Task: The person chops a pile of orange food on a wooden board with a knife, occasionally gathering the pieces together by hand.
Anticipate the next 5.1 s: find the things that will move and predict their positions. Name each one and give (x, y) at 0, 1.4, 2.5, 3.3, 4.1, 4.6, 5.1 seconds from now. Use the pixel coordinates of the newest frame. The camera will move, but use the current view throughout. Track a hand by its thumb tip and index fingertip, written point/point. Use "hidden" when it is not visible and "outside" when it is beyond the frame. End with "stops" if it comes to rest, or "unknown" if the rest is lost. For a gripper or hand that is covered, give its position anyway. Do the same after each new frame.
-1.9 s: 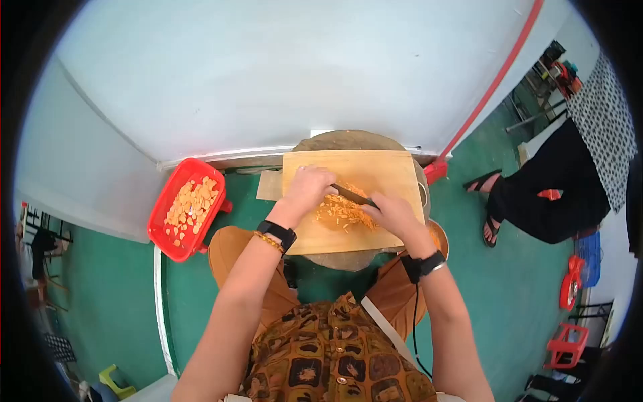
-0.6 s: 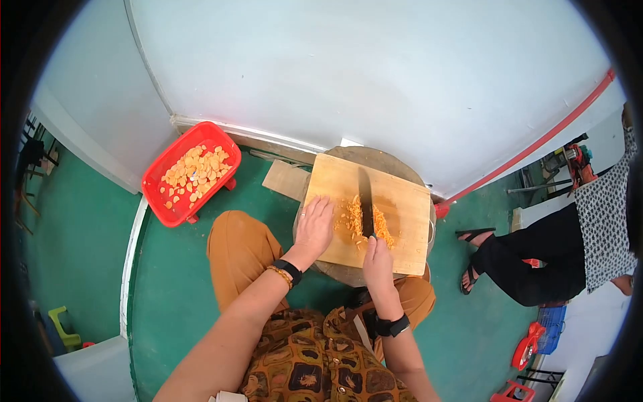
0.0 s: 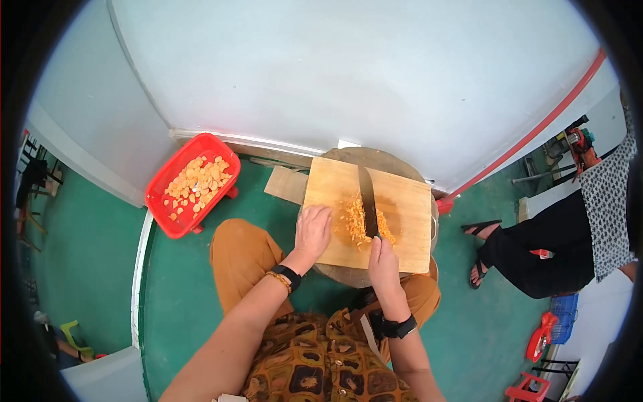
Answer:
right hand: (375, 240)/(375, 248) (371, 243)/(374, 251) (366, 239)/(369, 247) (373, 237)/(375, 243) (370, 231)/(373, 238) stops

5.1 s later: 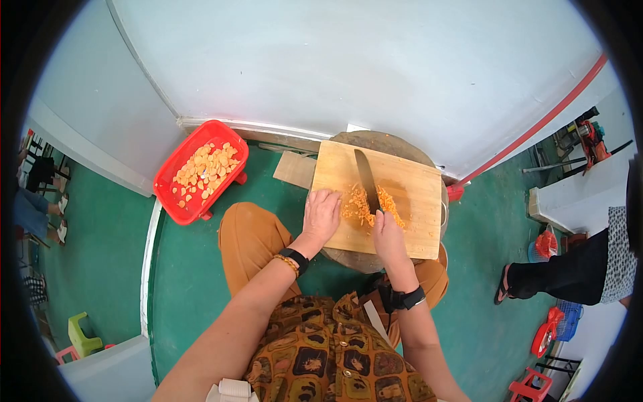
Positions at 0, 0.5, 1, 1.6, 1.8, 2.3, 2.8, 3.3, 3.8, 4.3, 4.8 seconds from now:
black kitchen knife: (369, 189) (367, 181) (364, 188) (363, 188) (363, 191) (368, 195) (383, 204) (385, 216) (399, 213) (387, 204) (424, 226)
left hand: (338, 203)/(339, 194) (338, 204)/(339, 195) (337, 202)/(339, 194) (338, 203)/(339, 195) (338, 204)/(339, 195) (338, 197)/(338, 190) (376, 209)/(375, 195) (371, 199)/(366, 185) (363, 193)/(369, 195) (377, 217)/(377, 213) (360, 196)/(359, 188)
right hand: (377, 212)/(381, 220) (373, 209)/(377, 217) (372, 212)/(376, 219) (371, 214)/(375, 222) (371, 216)/(375, 225) (376, 220)/(376, 228) (393, 223)/(377, 232) (396, 238)/(379, 245) (408, 235)/(390, 240) (397, 228)/(382, 234) (425, 252)/(410, 254)

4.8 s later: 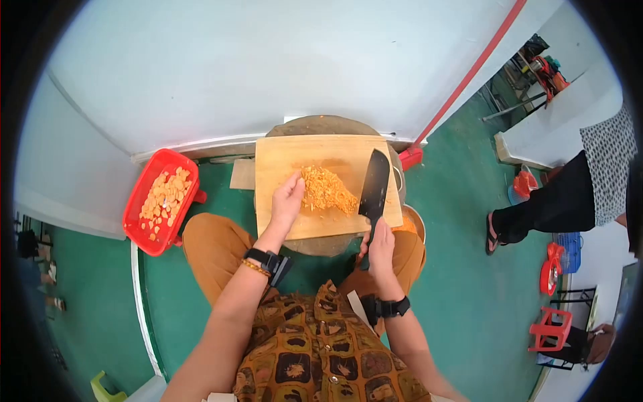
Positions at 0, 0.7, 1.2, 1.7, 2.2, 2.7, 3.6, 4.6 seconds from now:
black kitchen knife: (374, 194) (344, 203) (325, 182) (334, 184) (321, 186) (323, 181) (323, 188) (315, 185)
pile of chopped carrot: (327, 191) (303, 186) (304, 189) (313, 187) stops
left hand: (302, 182)/(301, 175) (300, 200)/(289, 181) (292, 196)/(284, 179) (291, 201)/(285, 186) (295, 207)/(291, 193) stops
right hand: (381, 220)/(367, 226) (351, 225)/(336, 232) (336, 211)/(340, 216) (346, 214)/(348, 222) (334, 209)/(341, 219) (336, 205)/(345, 214) (337, 212)/(347, 220) (327, 205)/(337, 214)

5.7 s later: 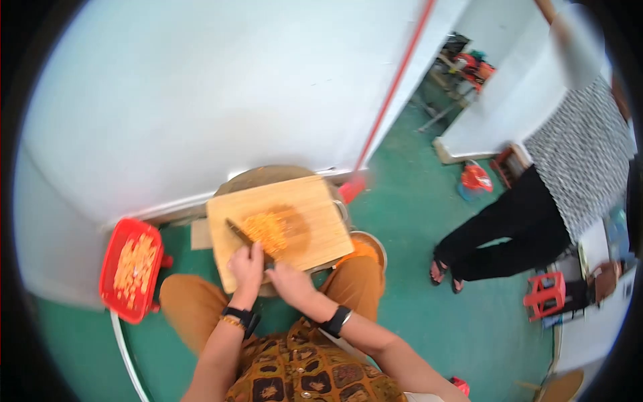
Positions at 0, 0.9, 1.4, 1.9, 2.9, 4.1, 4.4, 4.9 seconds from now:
black kitchen knife: (249, 241) (256, 248) (255, 249) (255, 244) (272, 224) (277, 240) (273, 240) (275, 234)
left hand: (257, 244)/(253, 257) (251, 249)/(250, 260) (249, 249)/(249, 259) (251, 243)/(253, 256) (250, 249)/(239, 237) (250, 196)/(238, 185) (256, 194)/(248, 180) (255, 187)/(251, 179)
right hand: (270, 273)/(279, 273) (436, 155)/(437, 153) (399, 165)/(389, 165) (281, 283)/(283, 268) (293, 252)/(298, 259) (286, 260)/(296, 264) (285, 261)/(295, 263) (288, 254)/(296, 258)

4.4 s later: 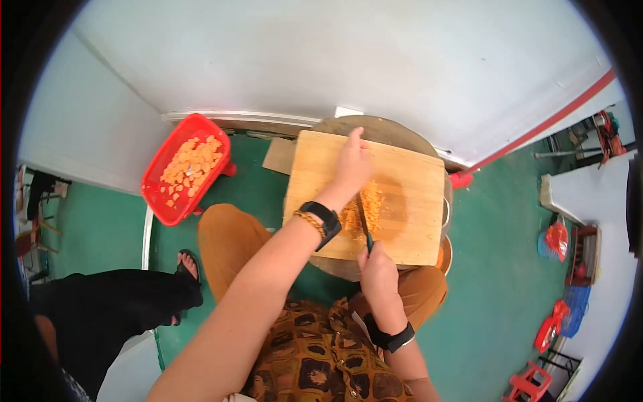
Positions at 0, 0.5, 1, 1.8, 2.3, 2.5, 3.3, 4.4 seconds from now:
black kitchen knife: (363, 217) (368, 213) (364, 217) (360, 199) (376, 202) (368, 202) (349, 196) (359, 209)
left hand: (365, 152)/(362, 130) (368, 144)/(368, 132) (367, 150)/(364, 134) (318, 200)/(313, 184) (353, 215)/(350, 195) (340, 213)/(344, 200) (330, 211)/(330, 199) (330, 214)/(329, 206)
right hand: (365, 250)/(374, 256) (373, 246)/(379, 252) (368, 247)/(376, 252) (366, 245)/(374, 250) (377, 246)/(378, 243) (373, 242)/(376, 237) (356, 232)/(362, 228) (369, 245)/(373, 242)

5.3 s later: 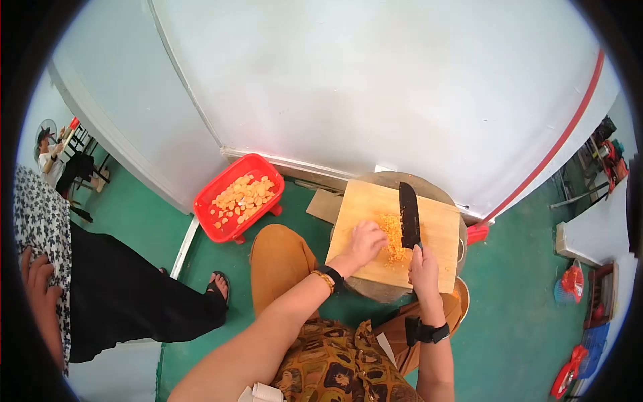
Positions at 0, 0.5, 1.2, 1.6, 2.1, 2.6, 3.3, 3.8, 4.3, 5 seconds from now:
black kitchen knife: (410, 222) (409, 242) (418, 257) (409, 238) (399, 220) (397, 224) (392, 223) (396, 216) (394, 220) (401, 220)
left hand: (391, 239)/(387, 237) (372, 240)/(369, 228) (390, 261)/(375, 229) (391, 251)/(384, 226) (379, 253)/(373, 235) (368, 245)/(367, 237) (368, 244)/(369, 238) unknown
right hand: (419, 248)/(414, 257) (414, 264)/(406, 272) (414, 279)/(405, 285) (408, 266)/(409, 263) (409, 247)/(413, 246) (410, 243)/(418, 245) (407, 241)/(415, 245) (407, 236)/(415, 240) (408, 238)/(416, 243) (412, 238)/(418, 241)

